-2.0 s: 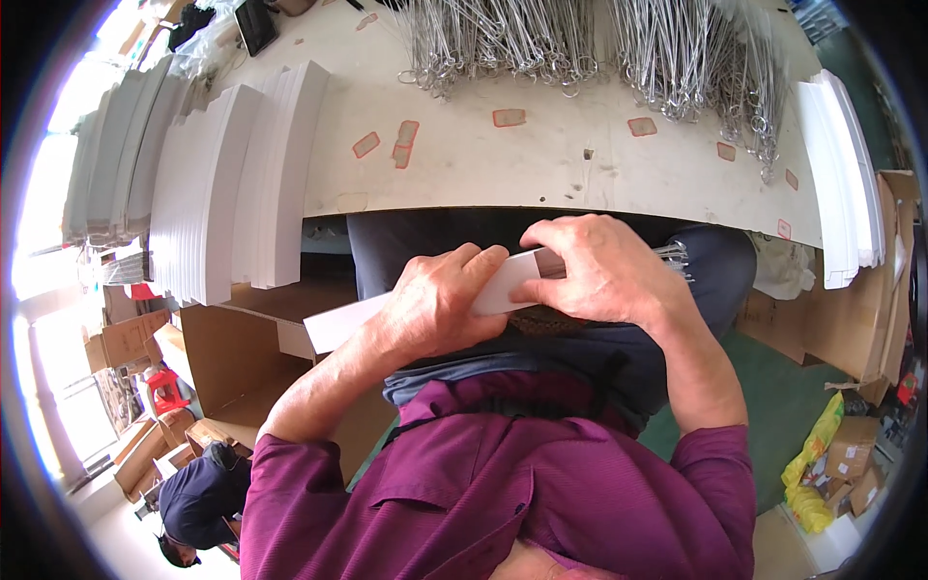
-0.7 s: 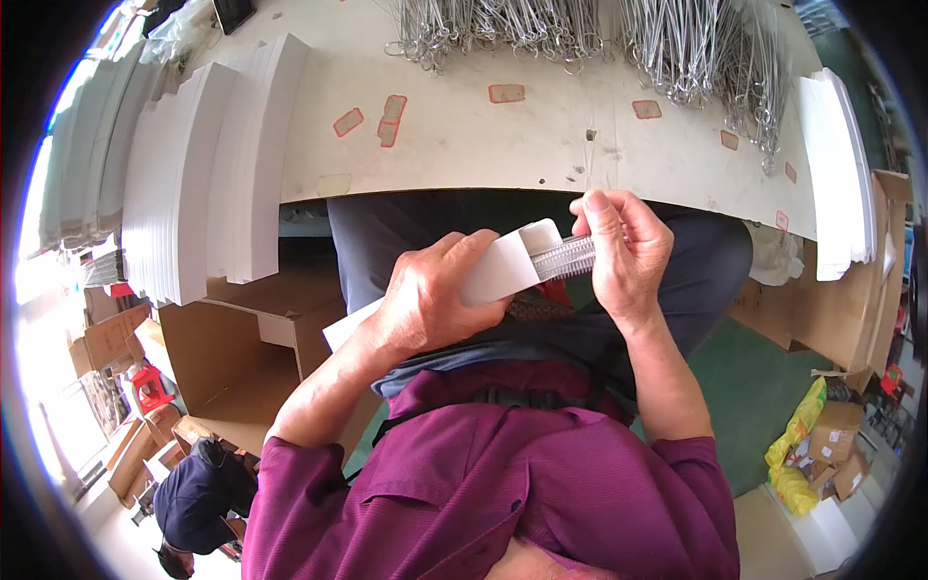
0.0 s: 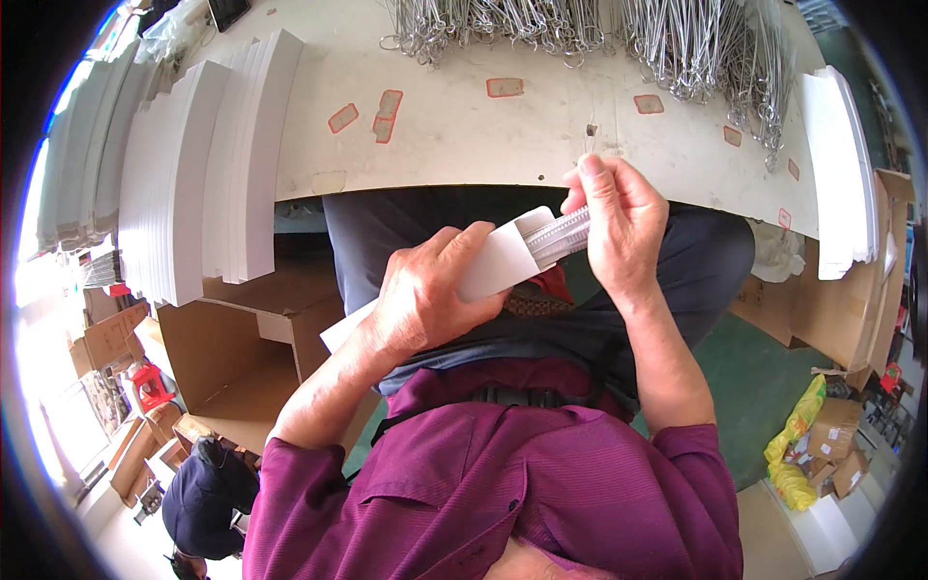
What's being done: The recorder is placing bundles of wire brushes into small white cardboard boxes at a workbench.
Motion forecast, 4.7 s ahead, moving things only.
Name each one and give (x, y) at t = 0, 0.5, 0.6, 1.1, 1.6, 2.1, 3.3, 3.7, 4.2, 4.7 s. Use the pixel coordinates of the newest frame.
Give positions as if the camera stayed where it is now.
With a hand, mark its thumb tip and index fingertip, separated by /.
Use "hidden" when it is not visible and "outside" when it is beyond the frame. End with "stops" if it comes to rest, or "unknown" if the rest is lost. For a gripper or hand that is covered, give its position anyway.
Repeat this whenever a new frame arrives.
long white cardboard box: (439, 283) (439, 284) (438, 284) (436, 282) (437, 285) (434, 290) (429, 296) stops
bundle of wire brushes: (558, 236) (544, 243) (539, 241) (540, 238) hidden hidden hidden hidden hidden hidden
right hand: (585, 160)/(568, 180) (561, 201)/(537, 194) (555, 205)/(530, 192) (560, 233)/(553, 201) (519, 281)/(519, 235) (530, 275)/(509, 241) (517, 260)/(518, 235) (510, 263)/(506, 241) (495, 258)/(506, 251) (502, 245)/(512, 246)

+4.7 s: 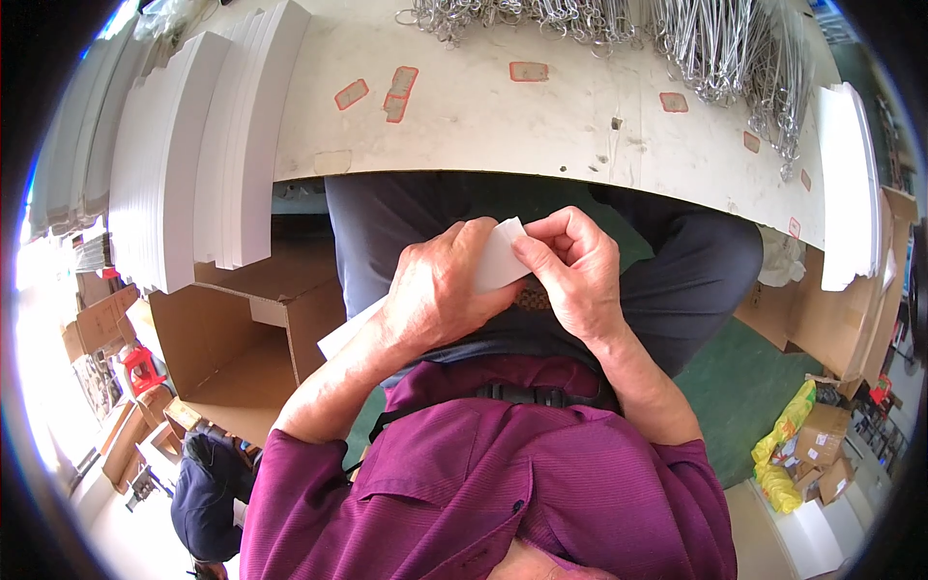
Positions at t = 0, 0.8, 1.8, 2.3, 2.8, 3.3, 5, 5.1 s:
long white cardboard box: (432, 289) (433, 285) (435, 292) (437, 300) (439, 303) (441, 298) (147, 167) (146, 154)
left hand: (508, 281)/(495, 227) (507, 276)/(494, 222) (505, 283)/(498, 231) (514, 299)/(501, 240) (516, 291)/(497, 239) (503, 278)/(490, 228) (228, 151)/(211, 134) (206, 131)/(189, 120)
right hand: (517, 237)/(526, 237) (529, 229)/(528, 237) (526, 234)/(533, 247) (524, 244)/(534, 256) (520, 241)/(524, 248) (494, 282)/(510, 214) (581, 147)/(570, 138) (576, 146)/(566, 141)

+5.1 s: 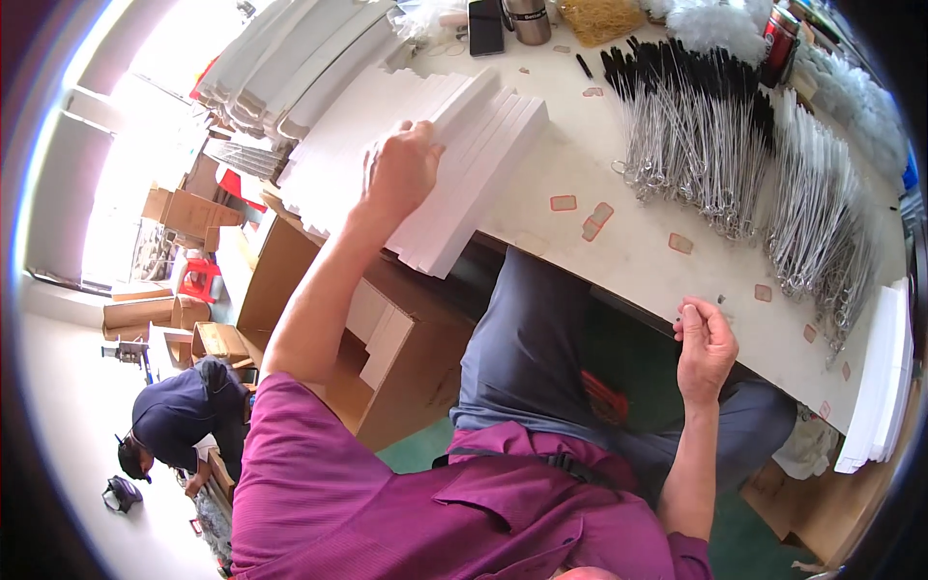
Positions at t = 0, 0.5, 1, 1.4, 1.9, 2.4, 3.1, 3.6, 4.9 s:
long white cardboard box: (423, 142) (479, 163) stops
long white cardboard box: hidden hidden (893, 379) (884, 375) (883, 340) (693, 309) (659, 303) (644, 299) (670, 316)
left hand: (443, 155)/(432, 136) (522, 193)/(519, 158) (604, 236)/(608, 220) (597, 230)/(602, 215) (595, 233)/(602, 219) (689, 369)/(732, 322) (687, 339)/(727, 303) (673, 336)/(713, 305) (669, 346)/(700, 306)
right hand: (690, 307)/(684, 301) (693, 319)/(688, 314) (837, 441)/(859, 436) (836, 445)/(858, 442) (830, 417)/(857, 415) (734, 398)/(763, 349) (726, 372)/(762, 348) (727, 362)/(732, 351) (706, 376)/(736, 332)

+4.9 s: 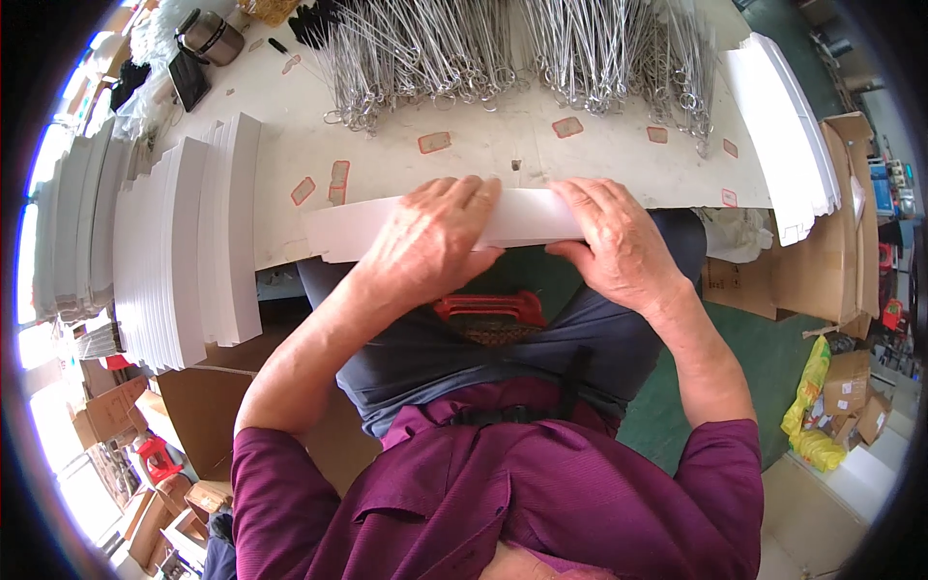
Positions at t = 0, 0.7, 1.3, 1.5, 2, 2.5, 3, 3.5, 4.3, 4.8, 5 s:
long white cardboard box: (464, 222) (462, 203) (471, 198) (470, 198) (476, 248) (443, 276) (445, 293) (455, 308) (443, 324) stops
left hand: (491, 247)/(494, 188) (463, 233)/(454, 167) (492, 257)/(464, 173) (451, 250)/(423, 169) (410, 292)/(393, 234) (474, 289)/(455, 236) (479, 302)/(459, 253) (495, 311)/(492, 241) (492, 308)/(478, 244) (497, 312)/(478, 260) (495, 312)/(480, 260)
right hand: (558, 248)/(558, 187) (540, 223)/(542, 162) (511, 235)/(503, 172) (520, 224)/(518, 162) (584, 231)/(569, 193) (534, 266)/(543, 228) (512, 276)/(522, 243) (507, 290)/(506, 294) (494, 290)/(496, 260) (498, 275)/(498, 275) (499, 275)/(501, 277)

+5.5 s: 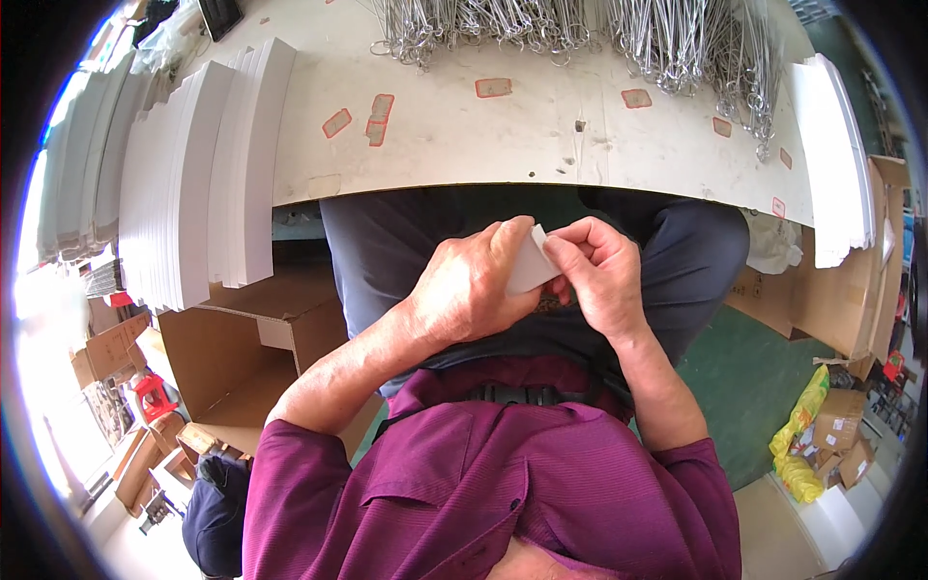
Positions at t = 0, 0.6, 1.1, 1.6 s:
right hand: (546, 244)/(547, 247) (546, 242)/(551, 245) (550, 237)/(551, 246) (526, 258)/(533, 223)

